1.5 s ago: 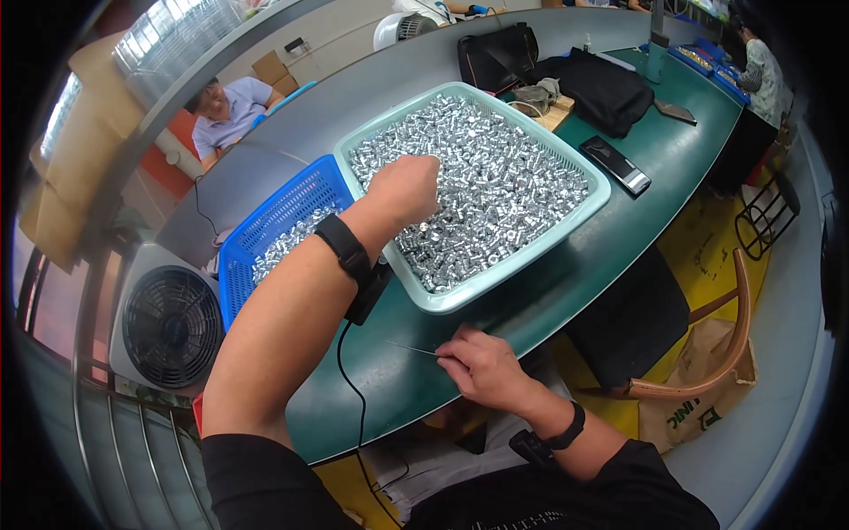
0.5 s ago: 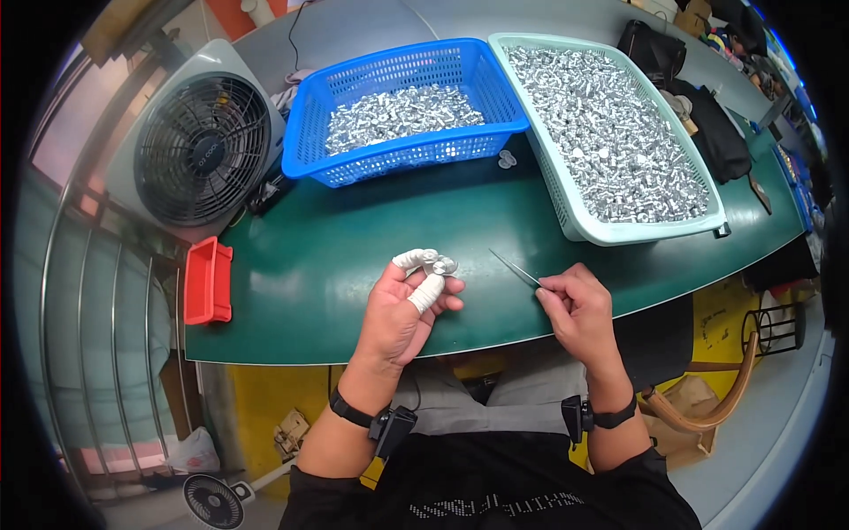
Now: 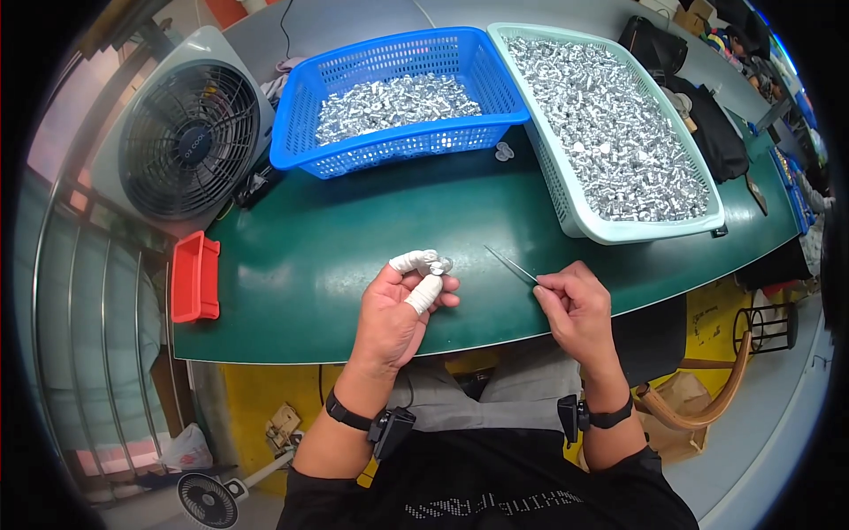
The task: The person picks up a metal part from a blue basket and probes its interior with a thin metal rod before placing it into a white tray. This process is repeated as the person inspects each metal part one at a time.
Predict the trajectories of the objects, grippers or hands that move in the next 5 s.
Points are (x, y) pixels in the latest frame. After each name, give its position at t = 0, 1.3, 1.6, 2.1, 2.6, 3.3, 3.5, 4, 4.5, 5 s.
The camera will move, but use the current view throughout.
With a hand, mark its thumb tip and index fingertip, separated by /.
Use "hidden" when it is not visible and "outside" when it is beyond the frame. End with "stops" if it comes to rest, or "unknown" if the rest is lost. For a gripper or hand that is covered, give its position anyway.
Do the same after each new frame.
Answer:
thin metal rod: hidden (498, 294) (476, 300) (473, 300) (477, 300) (480, 300) (481, 300) (485, 307) (479, 304) (486, 305)
small silver metal part: (439, 266) (422, 263) (419, 264) (432, 275) (433, 276) (436, 276) (437, 277) (449, 287) (452, 292) (438, 281)
left hand: (434, 285)/(432, 260) (416, 280)/(422, 251) (406, 280)/(415, 253) (416, 286)/(422, 263) (423, 289)/(424, 266) unknown

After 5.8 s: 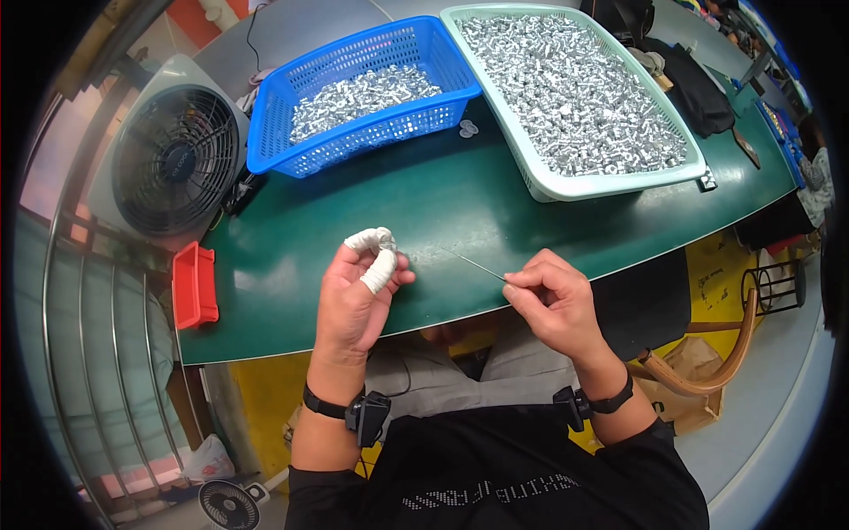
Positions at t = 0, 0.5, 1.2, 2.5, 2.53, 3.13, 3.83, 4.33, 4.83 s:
thin metal rod: (475, 265) (457, 278) (456, 288) (487, 274) (492, 273) (447, 285) (452, 284) (464, 286) (444, 278)
small silver metal part: (386, 245) (399, 254) hidden (382, 253) (381, 252) (396, 253) (415, 261) (421, 259) (400, 263)
left hand: (377, 252)/(383, 238) (386, 255)/(405, 250) (418, 273)/(428, 277) (376, 264)/(383, 244) (371, 260)/(380, 241) (378, 260)/(397, 244) (404, 268)/(411, 251) (407, 263)/(417, 257) (389, 262)/(394, 253)
right hand: (511, 293)/(511, 287) (493, 307)/(490, 299) (484, 306)/(482, 301) (515, 300)/(514, 293) (518, 300)/(517, 294) (487, 313)/(487, 308) (494, 312)/(492, 301) (490, 314)/(485, 305) (471, 302)/(470, 299)

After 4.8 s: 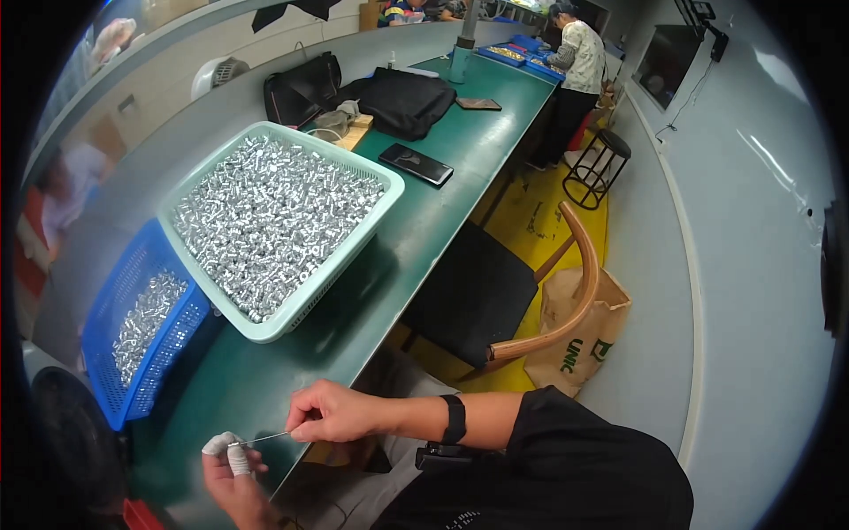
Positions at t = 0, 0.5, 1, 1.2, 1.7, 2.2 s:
thin metal rod: (267, 437) (259, 399) (264, 403) (283, 383) stops
small silver metal part: (239, 444) (222, 449) (221, 450) (189, 450) (204, 470) (206, 470)
left hand: (231, 448)/(230, 439) (228, 450)/(218, 445) (224, 463)/(217, 455) (193, 458)/(184, 444) (204, 482)/(200, 465) (206, 482)/(203, 464)
right hand: (298, 440)/(297, 438) (293, 398)/(293, 395) (293, 405)/(292, 401) (310, 385)/(307, 382) stops

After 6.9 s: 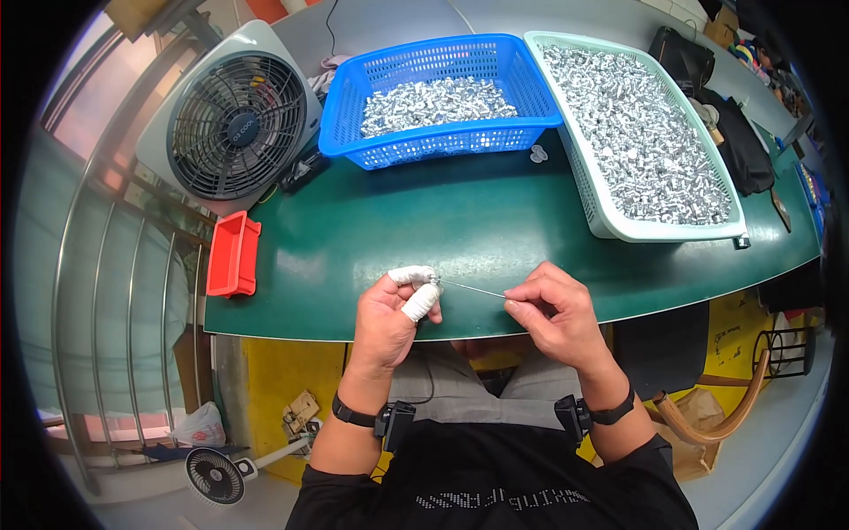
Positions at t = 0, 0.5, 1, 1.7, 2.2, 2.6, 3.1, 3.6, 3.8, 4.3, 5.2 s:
thin metal rod: (472, 289) (484, 287) (483, 289) (485, 292) (487, 294) (496, 288) (533, 278) (523, 278) (522, 279) (542, 269) (504, 289)
small silver metal part: (435, 280) (432, 276) (431, 275) (401, 272) (406, 275) (410, 272) hidden hidden hidden hidden hidden
small silver metal part: hidden hidden hidden hidden hidden hidden hidden hidden hidden (575, 154) (449, 261)
left hand: (429, 292)/(430, 277) (426, 289)/(426, 272) (425, 288)/(425, 271) (390, 279)/(405, 259) (394, 282)/(409, 259) (400, 281)/(411, 259) (418, 122)/(408, 99) (618, 146)/(625, 133) (614, 154)/(621, 149) (562, 156)/(573, 146) (438, 263)/(453, 252)
right hand: (514, 307)/(511, 300) (520, 309)/(520, 303) (521, 310)/(520, 304) (519, 311)/(519, 305) (519, 312)/(519, 306) (528, 308)/(528, 302) (558, 296)/(560, 291) (546, 301)/(551, 296) (543, 301)/(549, 295) (563, 293)/(567, 287) (531, 315)/(531, 308)

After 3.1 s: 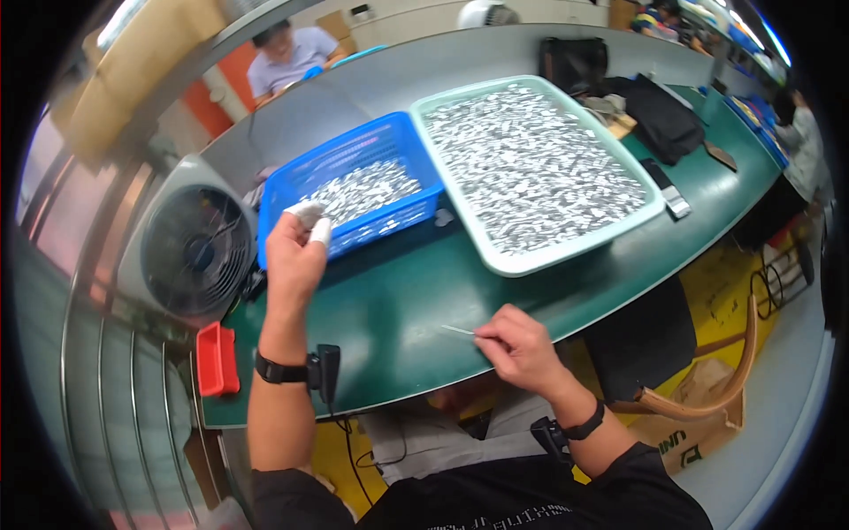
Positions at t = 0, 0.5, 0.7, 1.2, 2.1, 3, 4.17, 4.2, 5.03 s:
thin metal rod: (458, 330) (448, 333) (447, 334) (462, 321) (430, 347) (429, 350) (427, 358) (427, 359) (428, 367)
small silver metal part: hidden hidden hidden (445, 219) (380, 334) hidden (400, 347) (397, 346) (390, 352)
left hand: (327, 226)/(317, 207) (508, 186)/(513, 170) (512, 192)/(520, 183) (431, 226)/(444, 212) (371, 338)/(382, 326) (404, 343)/(405, 341) (387, 344)/(394, 350) (381, 342)/(388, 346) (372, 349)/(396, 356)
right hand: (486, 339)/(486, 334) (477, 347)/(479, 341) (474, 347)/(476, 341) (489, 336)/(489, 330) (459, 363)/(456, 358) (455, 358)/(453, 357) (457, 373)/(457, 371) (459, 374)/(459, 371) (456, 386)/(455, 380)

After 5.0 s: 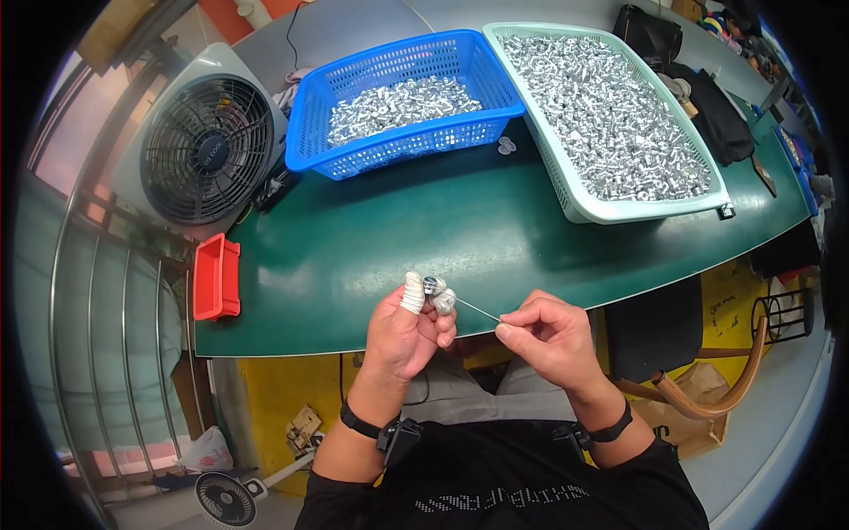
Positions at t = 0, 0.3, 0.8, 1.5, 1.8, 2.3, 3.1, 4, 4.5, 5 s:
thin metal rod: (475, 309) (478, 309) (479, 307) (483, 324) (485, 309) (485, 306) (494, 332) (473, 314) (475, 309) (466, 313)
small silver metal part: (431, 285) (431, 285) (435, 287) (456, 292) (465, 295) (470, 308) (477, 329) (419, 283) (437, 290) (428, 298)
left hand: (411, 279)/(437, 291) (410, 278)/(437, 291) (414, 278)/(441, 294) (449, 304)/(457, 304) (457, 287)/(457, 293) (452, 287)/(458, 295) (469, 315)/(471, 317) (399, 288)/(420, 276) (428, 296)/(435, 280) (427, 302)/(427, 289)
right hand: (503, 334)/(504, 327) (506, 333)/(507, 326) (508, 332)/(509, 327) (506, 344)/(504, 340) (503, 332)/(502, 327) (509, 320)/(511, 320) (520, 321)/(522, 322) (510, 336)/(509, 330) (512, 337)/(513, 329) (501, 337)/(501, 333)

